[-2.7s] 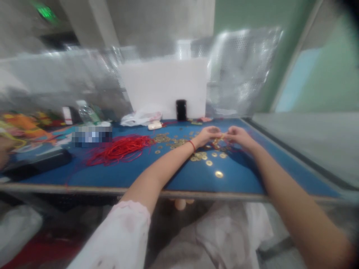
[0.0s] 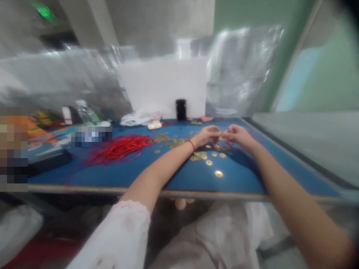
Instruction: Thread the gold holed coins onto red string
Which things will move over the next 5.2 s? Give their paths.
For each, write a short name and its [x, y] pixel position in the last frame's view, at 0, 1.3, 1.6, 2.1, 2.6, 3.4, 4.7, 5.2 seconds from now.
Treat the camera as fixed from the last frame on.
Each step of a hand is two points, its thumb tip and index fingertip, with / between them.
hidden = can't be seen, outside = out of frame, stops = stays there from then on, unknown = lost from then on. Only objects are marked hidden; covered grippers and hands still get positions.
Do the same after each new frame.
left hand: [221, 134]/[219, 131] [223, 135]/[219, 132] [223, 134]/[219, 132] [221, 133]/[216, 130] [222, 134]/[216, 131] [223, 137]/[214, 135] stops
right hand: [222, 134]/[231, 133] [222, 136]/[232, 134] [221, 135]/[228, 132] [222, 136]/[225, 131] [222, 135]/[224, 131] [220, 136]/[222, 139] [279, 123]/[268, 115] [216, 137]/[216, 129]

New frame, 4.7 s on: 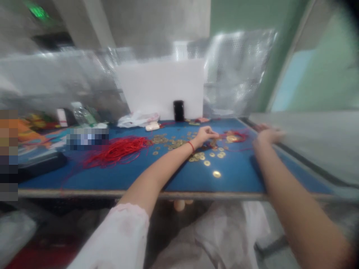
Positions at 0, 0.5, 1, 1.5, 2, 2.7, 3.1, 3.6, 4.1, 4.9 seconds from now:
red string with gold coins: [216, 139] [213, 141] [215, 139] [217, 135] [216, 133] [214, 132] [206, 134] [211, 135] [217, 137] [217, 136]
left hand: [220, 137]/[209, 134] [219, 136]/[210, 134] [220, 132]/[217, 132] [218, 129]/[214, 130] [214, 126]/[212, 129] [208, 127]/[206, 129] [199, 128]/[200, 127] [207, 130]/[209, 131] [219, 134]/[221, 136] [221, 138]/[218, 137]
right hand: [274, 123]/[263, 116] [214, 138]/[213, 130] [219, 134]/[222, 139] [223, 131]/[223, 137] [226, 131]/[226, 137] [229, 126]/[229, 133] [221, 132]/[223, 139] [220, 138]/[224, 142] [218, 140]/[218, 142] [219, 138]/[220, 140]

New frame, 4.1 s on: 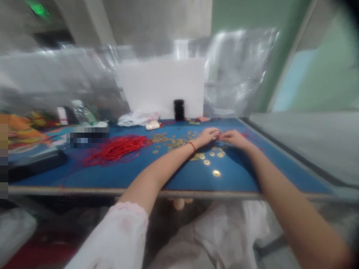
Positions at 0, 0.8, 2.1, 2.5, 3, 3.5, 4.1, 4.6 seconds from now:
left hand: [219, 133]/[222, 135] [221, 138]/[218, 136] [219, 137]/[218, 135] [218, 136]/[217, 133] [219, 136]/[217, 132] [218, 133]/[215, 131] stops
right hand: [219, 140]/[218, 141] [220, 138]/[221, 139] [222, 134]/[224, 134] [217, 135]/[220, 134] [219, 135]/[218, 136] [225, 130]/[224, 133] [226, 126]/[227, 130] [241, 121]/[242, 123]

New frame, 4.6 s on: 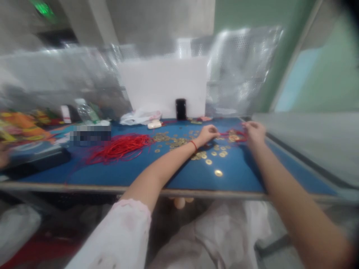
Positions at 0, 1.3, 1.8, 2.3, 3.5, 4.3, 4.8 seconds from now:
right hand: [244, 121]/[245, 123] [223, 135]/[222, 136] [223, 135]/[222, 135] [225, 133]/[223, 135] [220, 133]/[222, 137] [220, 135]/[222, 138] [223, 137]/[223, 137]

